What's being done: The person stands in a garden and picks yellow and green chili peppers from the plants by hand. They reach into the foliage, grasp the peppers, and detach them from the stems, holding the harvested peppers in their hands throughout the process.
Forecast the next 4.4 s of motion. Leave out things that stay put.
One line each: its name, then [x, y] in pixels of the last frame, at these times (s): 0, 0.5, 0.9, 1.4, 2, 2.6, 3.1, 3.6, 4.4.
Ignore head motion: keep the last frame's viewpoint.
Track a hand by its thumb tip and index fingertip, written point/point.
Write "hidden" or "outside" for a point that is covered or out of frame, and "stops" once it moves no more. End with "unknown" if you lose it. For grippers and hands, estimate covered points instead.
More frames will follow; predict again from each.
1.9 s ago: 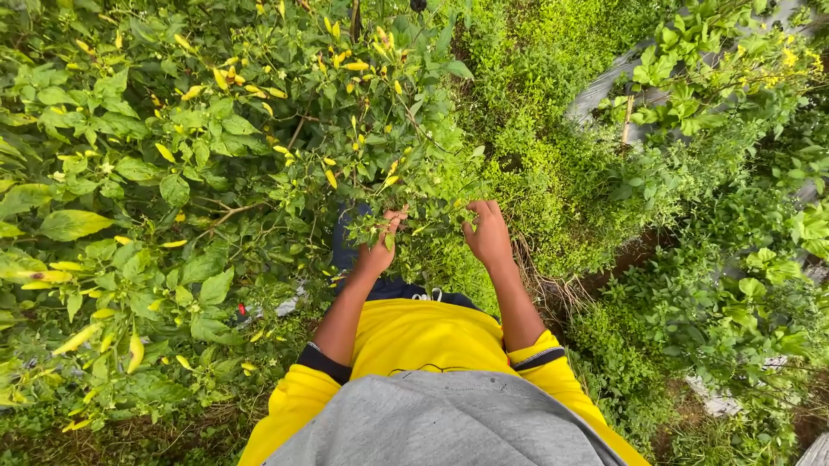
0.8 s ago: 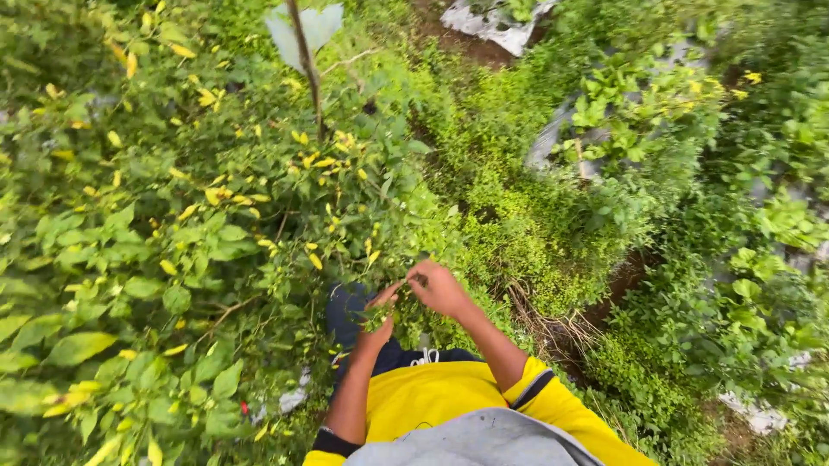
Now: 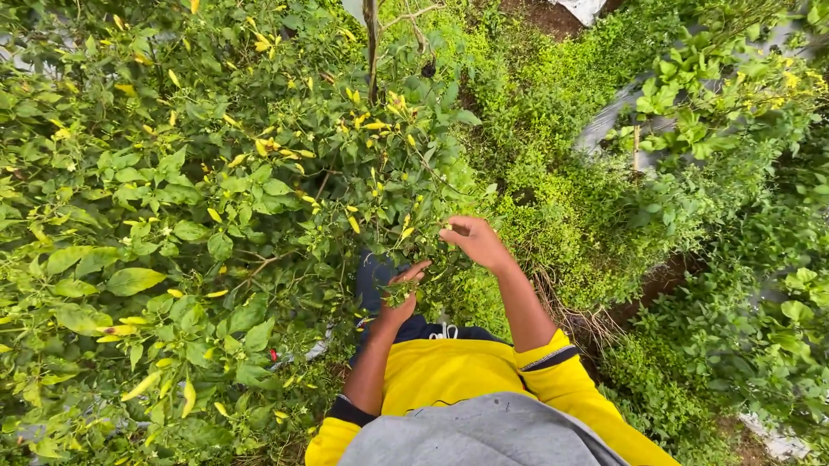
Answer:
right hand: [442, 233]/[446, 223] [427, 240]/[428, 228] [433, 232]/[430, 223] [429, 233]/[419, 224] [428, 242]/[416, 229] [426, 246]/[426, 228] [439, 225]/[424, 236] [453, 217]/[446, 210] [439, 229]/[437, 224]

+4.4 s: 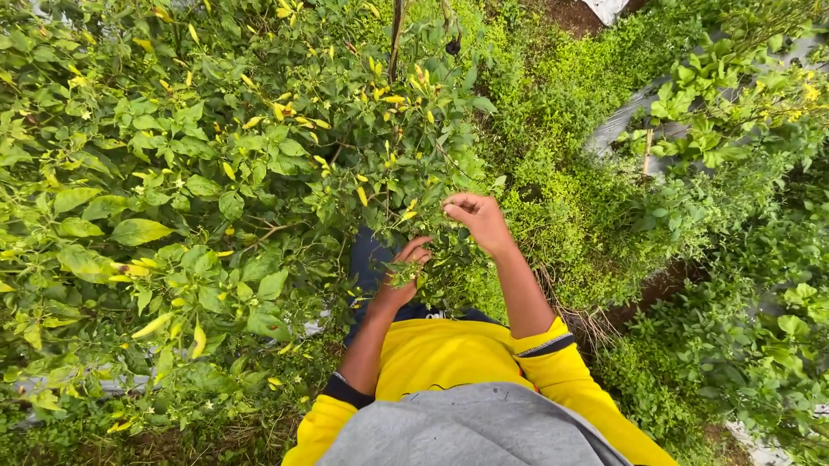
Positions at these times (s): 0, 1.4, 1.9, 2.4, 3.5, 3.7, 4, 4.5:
small yellow chili pepper: [408, 215] [408, 215] [438, 208] [449, 214] [436, 229] stops
left hand: [418, 249]/[430, 232] [428, 270]/[433, 240] [448, 288]/[442, 242] [429, 232]/[431, 222] [430, 245]/[419, 217] [409, 253]/[427, 220] [418, 240]/[425, 231] [412, 225]/[404, 223]
right hand: [445, 208]/[444, 204] [470, 204]/[471, 199] [448, 227]/[448, 211] [455, 226]/[456, 212] [445, 244]/[452, 212] [444, 246]/[449, 215] [438, 245]/[446, 217] [438, 244]/[447, 222]

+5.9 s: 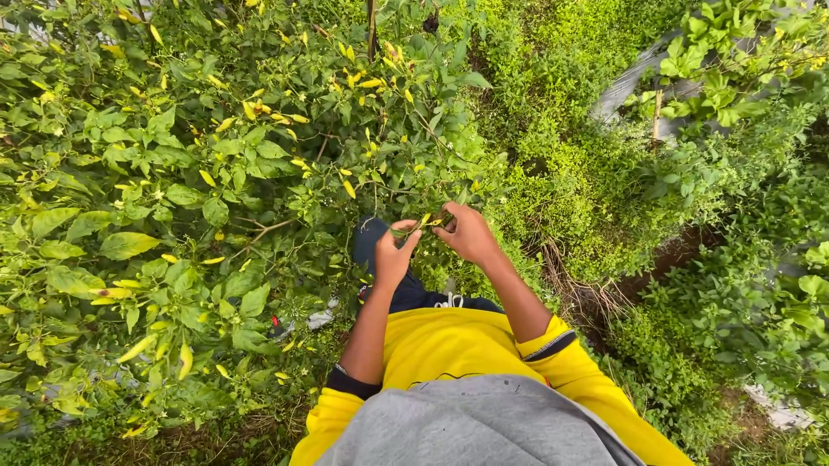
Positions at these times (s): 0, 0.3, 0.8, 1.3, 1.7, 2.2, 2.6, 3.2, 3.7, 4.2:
small yellow chili pepper: [425, 220] [424, 219] [429, 231] [426, 236] [429, 240] [429, 240] [428, 243] [414, 247] [426, 252] [421, 257]
left hand: [419, 232]/[416, 222] [416, 231]/[409, 219] [419, 236]/[408, 216] [417, 241]/[409, 216] [413, 228]/[416, 225] [413, 227]/[417, 224] [413, 228]/[418, 226] [399, 233]/[403, 230] [413, 237]/[418, 236] [407, 243]/[412, 240]
right hand: [439, 231]/[442, 215] [439, 232]/[442, 219] [439, 231]/[441, 220] [436, 232]/[439, 219] [436, 231]/[440, 218] [430, 225]/[433, 210] [426, 223]/[432, 202] [487, 195]/[487, 193] [457, 212]/[458, 200] [430, 227]/[427, 209]

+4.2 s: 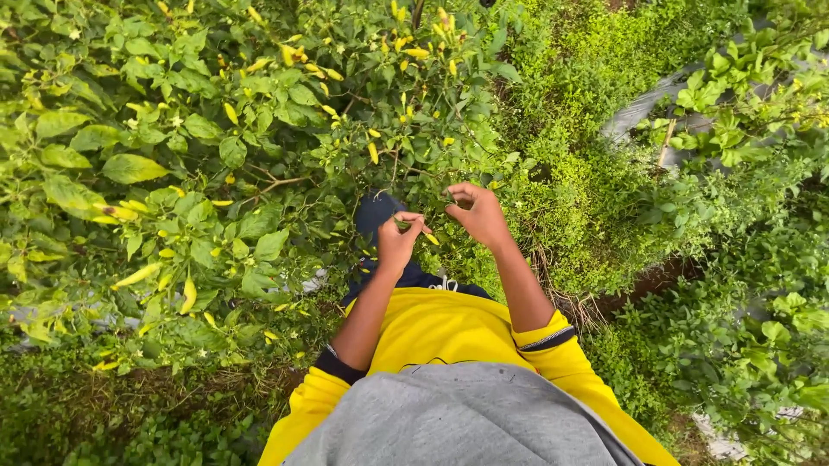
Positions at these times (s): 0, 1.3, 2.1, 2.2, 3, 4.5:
small yellow chili pepper: [431, 238] [423, 239] [429, 234] [431, 232] [450, 138] [450, 138]
left hand: [420, 221]/[425, 220] [423, 219]/[428, 218] [423, 220]/[429, 218] [425, 220]/[430, 218] [421, 202]/[425, 196] [411, 211]/[419, 208]
right hand: [445, 210]/[445, 191] [448, 214]/[438, 202] [444, 198]/[446, 203] [449, 194]/[452, 198] [467, 216]/[461, 208] [440, 222]/[440, 213]

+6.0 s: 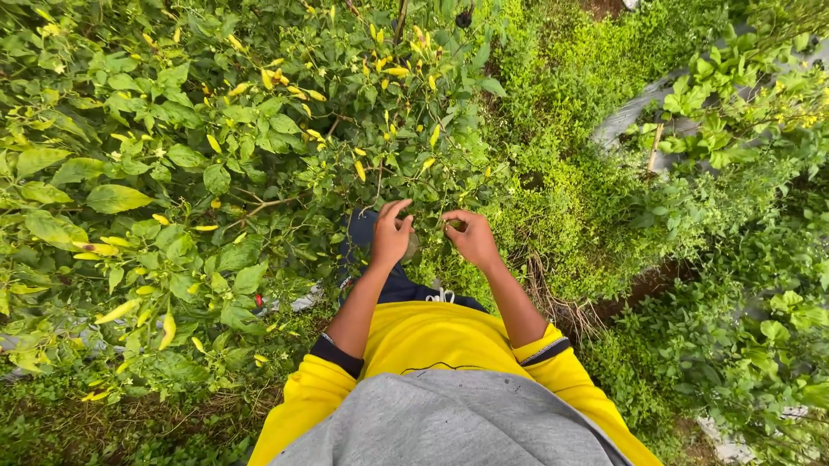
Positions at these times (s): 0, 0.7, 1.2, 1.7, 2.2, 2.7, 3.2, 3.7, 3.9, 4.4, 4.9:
left hand: [407, 217]/[409, 200] [407, 236]/[409, 228] [410, 242]/[409, 234] [404, 236]/[409, 232] [406, 239]/[410, 235] [409, 240]/[410, 234] [403, 231]/[407, 229] [404, 236]/[408, 232] [405, 239]/[408, 235] [410, 237]/[412, 230] [407, 243]/[415, 234]
right hand: [447, 228]/[438, 218] [466, 221]/[452, 210] [462, 216]/[450, 207] [449, 221]/[447, 207] [419, 239]/[412, 231] [417, 242]/[412, 239] [443, 225]/[437, 217] [434, 253]/[428, 249] [436, 250]/[428, 246] [440, 230]/[429, 227] [519, 197]/[519, 185]

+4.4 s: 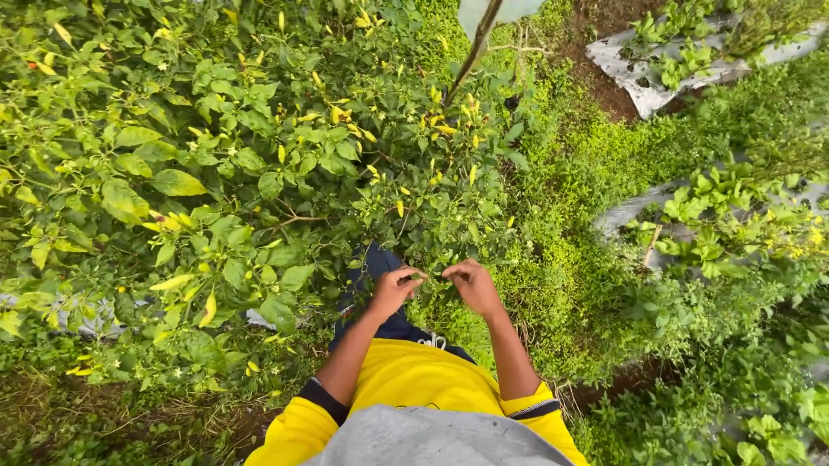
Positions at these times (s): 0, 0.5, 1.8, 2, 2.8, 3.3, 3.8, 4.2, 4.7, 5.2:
left hand: [422, 278]/[424, 272] [418, 284]/[427, 276] [435, 152]/[442, 143] [446, 171]/[424, 148] [429, 224]/[419, 192] [430, 231]/[421, 203] [445, 218]/[422, 202] [416, 207]/[418, 193] [416, 208]/[416, 189] [415, 206]/[413, 188]
right hand: [451, 277]/[442, 273] [532, 263]/[532, 252] [534, 288]/[533, 287] [538, 292]/[535, 289] [465, 212]/[459, 205] [432, 206]/[434, 198] [437, 202]/[435, 201] [435, 204]/[431, 199] [433, 212]/[437, 209] [431, 205]/[436, 193]

